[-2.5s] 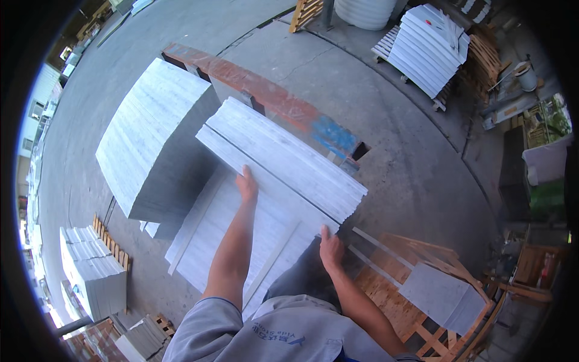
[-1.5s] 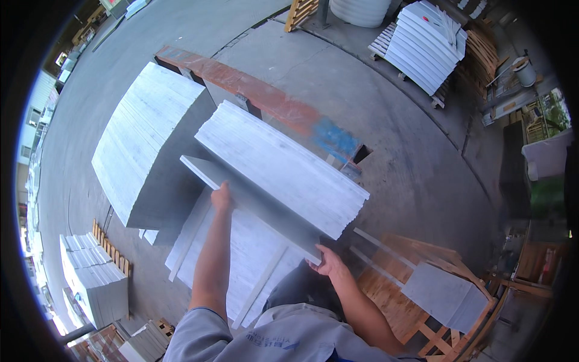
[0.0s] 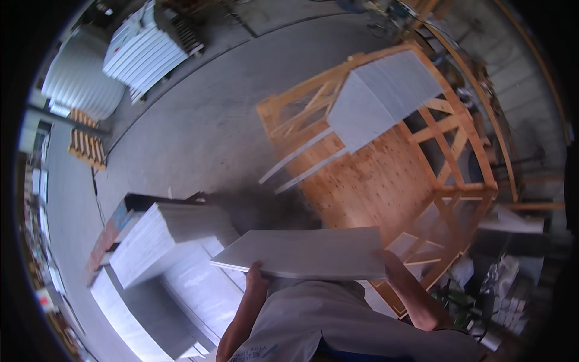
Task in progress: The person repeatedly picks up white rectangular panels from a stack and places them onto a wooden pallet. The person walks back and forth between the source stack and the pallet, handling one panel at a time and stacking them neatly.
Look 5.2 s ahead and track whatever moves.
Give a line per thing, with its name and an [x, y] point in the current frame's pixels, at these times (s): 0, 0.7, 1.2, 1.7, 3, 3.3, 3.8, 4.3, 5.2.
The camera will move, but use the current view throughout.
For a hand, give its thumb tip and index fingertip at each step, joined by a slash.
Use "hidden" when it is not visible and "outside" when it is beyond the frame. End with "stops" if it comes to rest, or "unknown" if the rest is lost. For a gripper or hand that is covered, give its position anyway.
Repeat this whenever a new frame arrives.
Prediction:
white rectangular stone panel: [306, 253] [334, 223] [329, 214] [323, 189] [306, 174] [309, 170] [331, 147] [343, 130] [346, 123]
left hand: [269, 271]/[263, 258] [311, 192]/[309, 195] [313, 181]/[311, 184] [299, 187]/[299, 186] [302, 167]/[296, 171] [301, 163]/[298, 166] [325, 137]/[324, 140] [340, 116]/[337, 121] [343, 103]/[342, 110]
right hand: [377, 253]/[369, 254] [363, 254]/[364, 253] [347, 246]/[351, 245] [356, 209]/[349, 207] [329, 202]/[323, 207] [325, 196]/[325, 208] [349, 174]/[344, 187] [360, 154]/[354, 164] [366, 145]/[360, 153]

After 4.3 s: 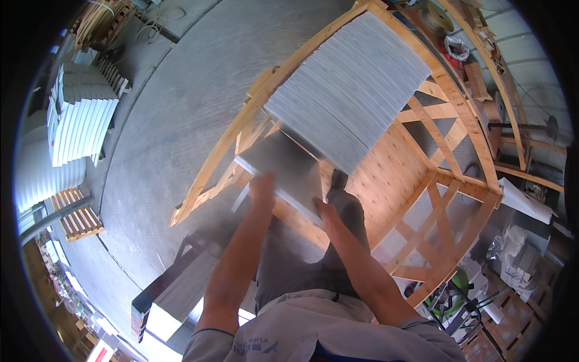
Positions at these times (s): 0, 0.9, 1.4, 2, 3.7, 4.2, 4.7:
white rectangular stone panel: [286, 174] [287, 164] [297, 144] [305, 149] [291, 150] stops
left hand: [271, 173]/[272, 176] [270, 153]/[274, 158] [282, 117]/[287, 124] [275, 114]/[279, 126] [269, 128]/[264, 131] [277, 146]/[269, 135] [275, 144]/[267, 136]
right hand: [314, 198]/[311, 207] [321, 185]/[315, 194] [368, 232]/[356, 233] [307, 270]/[307, 269] [318, 274]/[309, 279] [299, 269]/[292, 274] [301, 271]/[293, 274]

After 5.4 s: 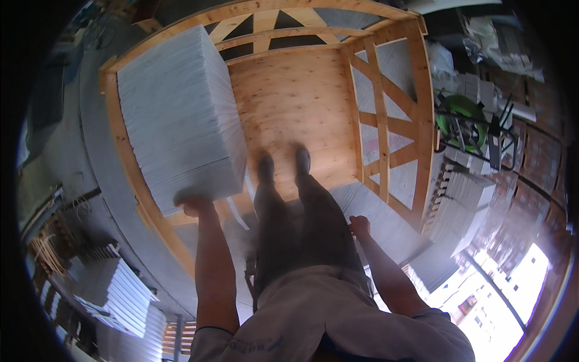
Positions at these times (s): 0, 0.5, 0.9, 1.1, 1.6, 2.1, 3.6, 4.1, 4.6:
white rectangular stone panel: hidden hidden hidden hidden [274, 307] [274, 307] [293, 321] stops
left hand: [175, 203]/[193, 200] [173, 197]/[189, 198] [236, 228]/[241, 228] [271, 263]/[277, 264] [297, 284]/[301, 281] [319, 298]/[321, 293] [293, 330]/[293, 325] stops
right hand: [350, 220]/[350, 224] [360, 203]/[360, 206] [363, 217]/[363, 218] [363, 232]/[366, 231] [346, 228]/[346, 227] [295, 270]/[297, 266] [287, 326]/[288, 316] [285, 320]/[291, 310] [286, 324]/[294, 315]

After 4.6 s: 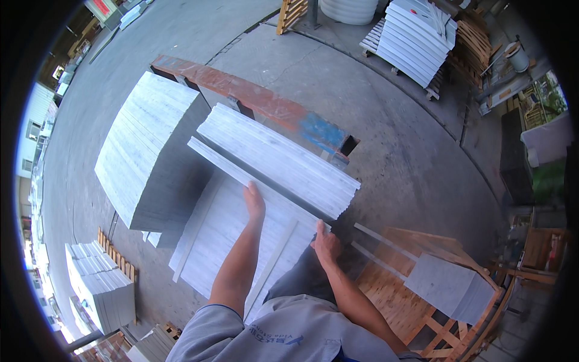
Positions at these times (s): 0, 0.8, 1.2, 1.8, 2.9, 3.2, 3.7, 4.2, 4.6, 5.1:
white rectangular stone panel: [257, 187] [252, 198] [252, 204] [257, 222] [358, 320] [360, 311] [367, 299] [391, 301] [394, 285] [401, 275]
left hand: [250, 183]/[253, 180] [247, 190]/[246, 190] [221, 173]/[214, 181] [218, 209]/[214, 210] [365, 289]/[360, 283] [377, 280]/[374, 279] [386, 273]/[384, 272] [395, 294]/[391, 291] [417, 270]/[412, 267] [428, 253]/[422, 255]
right hand: [321, 223]/[318, 244] [317, 228]/[311, 233] [313, 231]/[306, 234] [318, 250]/[310, 250] outside [350, 358]/[346, 352] [353, 337]/[348, 334] [393, 324]/[390, 319] [382, 319]/[379, 317] [392, 301]/[387, 299]

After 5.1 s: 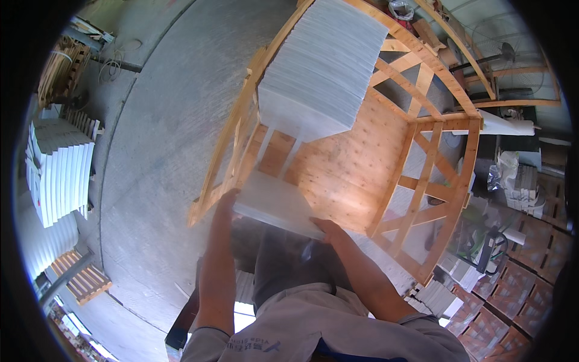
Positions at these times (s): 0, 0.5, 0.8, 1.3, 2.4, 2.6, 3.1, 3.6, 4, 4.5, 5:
white rectangular stone panel: [276, 205] [271, 207] [273, 203] [281, 180] [283, 149] [288, 141] [292, 120] [301, 126] [294, 129] stops
left hand: [237, 190]/[242, 193] [247, 207]/[248, 210] [246, 204]/[246, 206] [251, 179]/[251, 179] [258, 134]/[259, 136] [256, 117]/[260, 119] [271, 106]/[270, 113] [273, 100]/[276, 115] [246, 116]/[238, 120] [245, 115]/[236, 124] [264, 101]/[260, 119]
right hand: [309, 223]/[309, 222] [303, 224]/[300, 229] [303, 222]/[304, 222] [313, 195]/[313, 208] [321, 159]/[317, 166] [336, 157]/[327, 166] [370, 206]/[361, 209] [373, 217]/[364, 218] [374, 219]/[366, 222] [371, 223]/[362, 225] [374, 218]/[366, 218]

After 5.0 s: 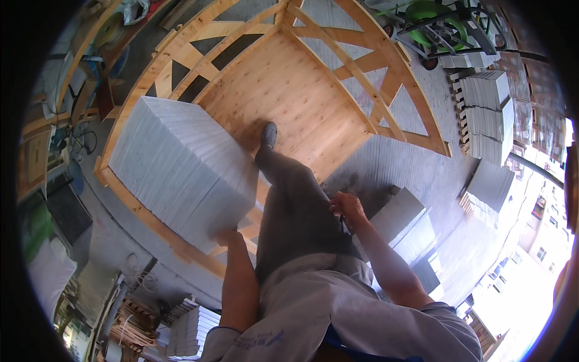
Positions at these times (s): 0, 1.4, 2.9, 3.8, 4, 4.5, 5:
left hand: [209, 235]/[223, 231] [209, 237]/[222, 230] [209, 239]/[224, 234] [309, 246]/[313, 245] [337, 258]/[340, 258] [346, 262]/[349, 257] [382, 261]/[382, 256]
right hand: [340, 194]/[336, 198] [354, 208]/[350, 214] [364, 166]/[365, 171] [397, 188]/[396, 190] [398, 195]/[398, 196] [355, 194]/[356, 192] [361, 203]/[363, 202]

